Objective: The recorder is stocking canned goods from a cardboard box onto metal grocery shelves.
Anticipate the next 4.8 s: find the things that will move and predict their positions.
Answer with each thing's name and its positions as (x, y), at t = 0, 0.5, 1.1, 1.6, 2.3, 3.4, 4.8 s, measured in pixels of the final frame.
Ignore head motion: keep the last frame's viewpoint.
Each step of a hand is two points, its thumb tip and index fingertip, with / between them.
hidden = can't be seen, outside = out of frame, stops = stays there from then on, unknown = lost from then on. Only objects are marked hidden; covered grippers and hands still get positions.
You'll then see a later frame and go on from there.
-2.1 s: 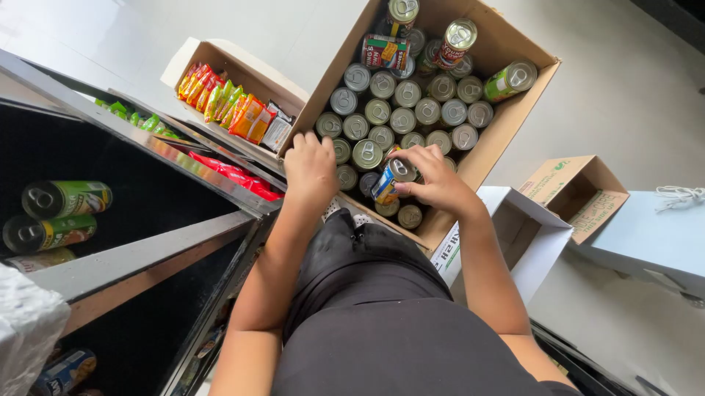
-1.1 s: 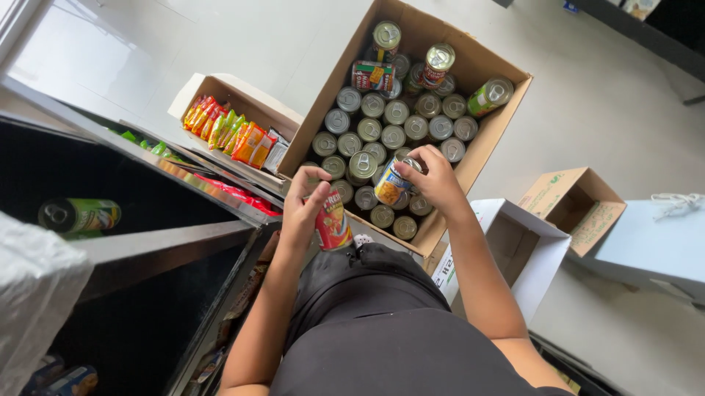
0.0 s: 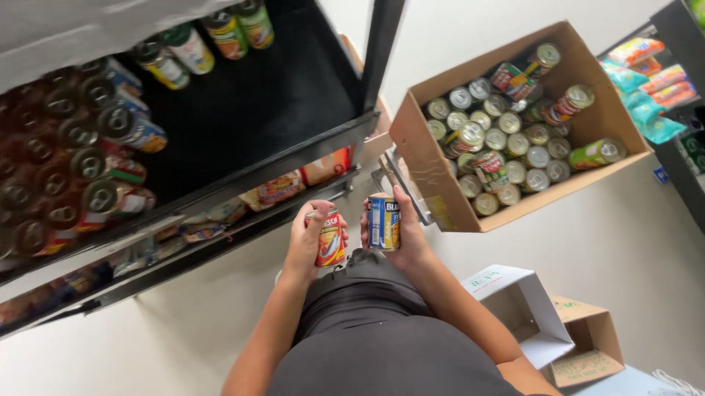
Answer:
blue and yellow can: (383, 222) (239, 235) (162, 128) (179, 129) (178, 118) (144, 192) (144, 192)
red Fresca can: (329, 238) (194, 246) (136, 115) (181, 213) stops
green Young's Town can: (491, 171) (491, 171) (491, 171) (491, 171) (491, 171) hidden (472, 210)
left hand: (321, 205)/(332, 208) (173, 241)/(167, 220) (145, 121)/(114, 90) (67, 124)/(66, 115) (135, 129)/(97, 99) (178, 211)/(158, 196) (451, 197)/(459, 181)
right hand: (401, 187)/(369, 205) (233, 203)/(204, 221) (133, 117)/(154, 100) (166, 124)/(178, 107) (166, 117)/(178, 96) (194, 191)/(185, 182) (480, 220)/(503, 197)

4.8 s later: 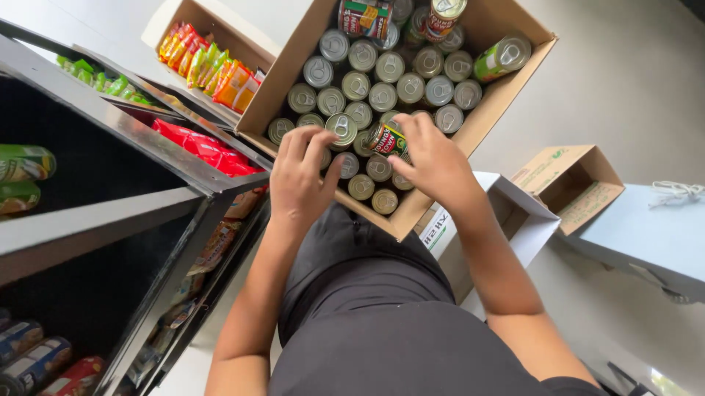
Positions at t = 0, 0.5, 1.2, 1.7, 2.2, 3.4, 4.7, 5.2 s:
green Young's Town can: (389, 140) (405, 101) (394, 99) (394, 99) (394, 99) (394, 99) hidden hidden
yellow-labelled can: (339, 132) (346, 122) (348, 102) (344, 93) (350, 99) hidden hidden hidden
red Young's Town can: hidden hidden hidden (429, 166) (461, 113) (447, 112) (442, 112) (433, 116)
left hand: (338, 159)/(332, 139) (344, 137)/(358, 105) (358, 121)/(344, 80) (352, 106)/(331, 64) (358, 104)/(338, 71) (352, 132)/(351, 115) (343, 119)/(352, 76) (342, 119)/(340, 90)
right hand: (391, 159)/(399, 119) (401, 118)/(406, 79) (415, 190)/(423, 171) (436, 172)/(430, 143) (463, 104)/(482, 99) (446, 105)/(474, 101) (436, 103)/(466, 97) (424, 110)/(458, 100)

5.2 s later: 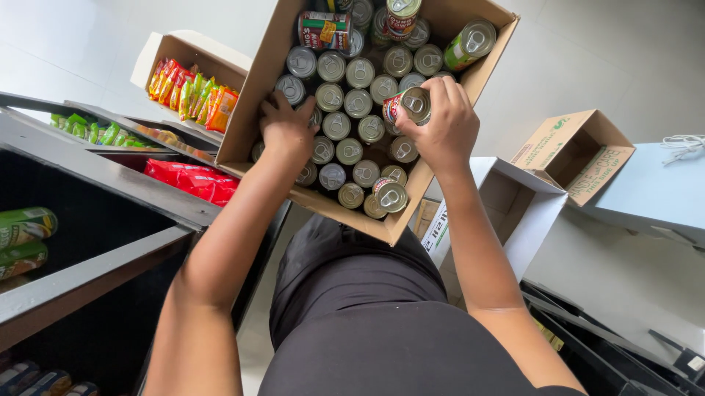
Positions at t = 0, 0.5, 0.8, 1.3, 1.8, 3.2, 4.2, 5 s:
red Young's Town can: (408, 108) (405, 114) (402, 112) (402, 117) (407, 122) (384, 97) stops
red and white can with gold lid: (389, 195) (389, 195) (389, 195) (389, 195) (389, 195) (389, 195) (389, 195) (384, 156)
red can with silver lid: hidden hidden hidden hidden (314, 120) (375, 201) (321, 114) (348, 120)
left hand: (317, 127)/(309, 98) (301, 134)/(302, 100) (297, 142)/(310, 101) (316, 143)/(307, 106) (318, 142)/(314, 101) (378, 223)/(380, 174) (334, 130)/(306, 91) (352, 146)/(339, 105)
right hand: (393, 108)/(426, 90) (392, 112)/(424, 95) (391, 112)/(422, 95) (393, 117)/(422, 100) (400, 122)/(426, 104) (375, 156)/(358, 140) (402, 138)/(401, 108) (377, 168)/(367, 133)

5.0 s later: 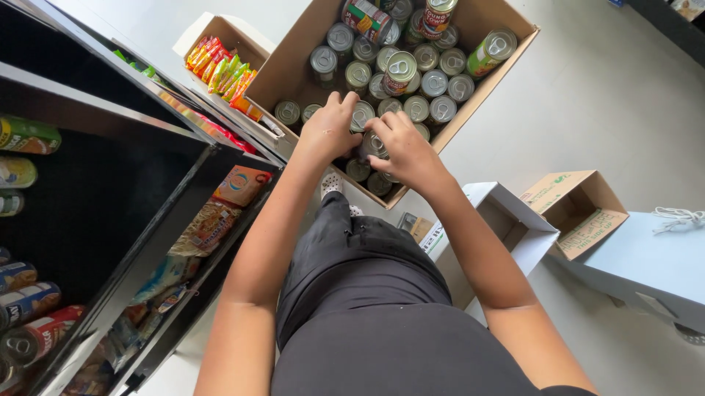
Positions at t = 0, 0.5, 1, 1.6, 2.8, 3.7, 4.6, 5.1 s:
red and white can with gold lid: (374, 147) (355, 170) (355, 170) hidden hidden hidden hidden hidden
red can with silver lid: (359, 117) (335, 141) (335, 141) hidden hidden hidden hidden hidden
left hand: (357, 140)/(354, 102) (320, 157)/(313, 130) (186, 281)/(162, 268) outside outside outside (5, 327)/outside (2, 326)/outside
right hand: (370, 161)/(369, 128) (347, 166)/(344, 146) (189, 275)/(169, 267) outside outside outside outside outside

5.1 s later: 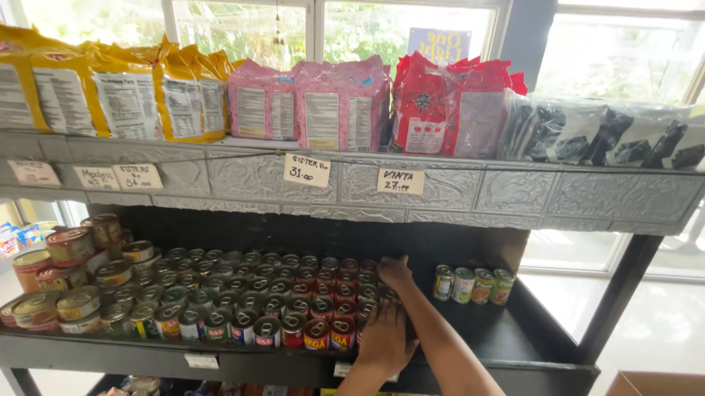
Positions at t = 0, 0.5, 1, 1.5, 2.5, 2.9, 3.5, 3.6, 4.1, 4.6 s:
red Fresca can: (414, 349) (414, 349) (414, 349) (414, 349) (414, 349) (414, 349) (429, 353) (432, 354) (447, 359) (431, 337)
blue can: (386, 267) (395, 273) (407, 281) (423, 292) stops
blue can: (402, 286) (402, 286) (426, 306) (432, 304) stops
blue can: (402, 303) (402, 303) (402, 303) hidden hidden (436, 328) stops
left hand: (415, 341)/(399, 302) (421, 348)/(405, 310) (420, 352)/(405, 314) (425, 352)/(397, 314) (461, 357)/(442, 316) (446, 359)/(429, 326) (423, 394)/(418, 362) (422, 384)/(422, 362) (442, 387)/(428, 349) (374, 319)/(357, 298)
right hand: (379, 265)/(381, 267) (408, 268)/(409, 259) (413, 293)/(423, 281) (383, 305)/(386, 297) (452, 350)/(444, 336) (448, 353)/(443, 334) (440, 362)/(456, 340) (440, 359)/(454, 340) (440, 370)/(453, 343) (420, 360)/(436, 331)

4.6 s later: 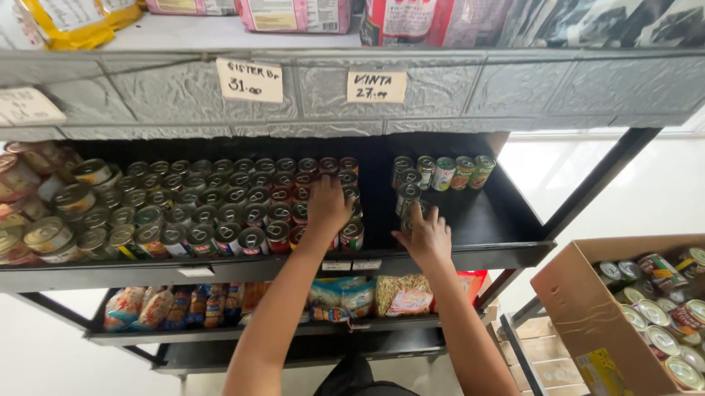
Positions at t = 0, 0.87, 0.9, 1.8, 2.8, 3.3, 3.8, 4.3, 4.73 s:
red Fresca can: (413, 217) hidden hidden (383, 253) (383, 253) (383, 253) (390, 251) (396, 250) (407, 247)
green and red can: (351, 234) (351, 234) (351, 234) (351, 234) hidden hidden (339, 244) (385, 230) (384, 234)
left hand: (352, 198)/(334, 178) (354, 177)/(325, 152) (354, 178)/(325, 152) (321, 182)/(315, 174) (368, 230)/(344, 188) (376, 226)/(355, 201) (344, 257)/(332, 226) (393, 243)/(372, 220) (388, 244)/(374, 223)
right hand: (398, 231)/(414, 204) (351, 146)/(359, 134) (352, 150)/(362, 134) (331, 199)/(332, 187) (369, 211)/(363, 187) (375, 205)/(364, 182) (381, 231)/(414, 206) (404, 234)/(413, 208) (402, 245)/(415, 226)

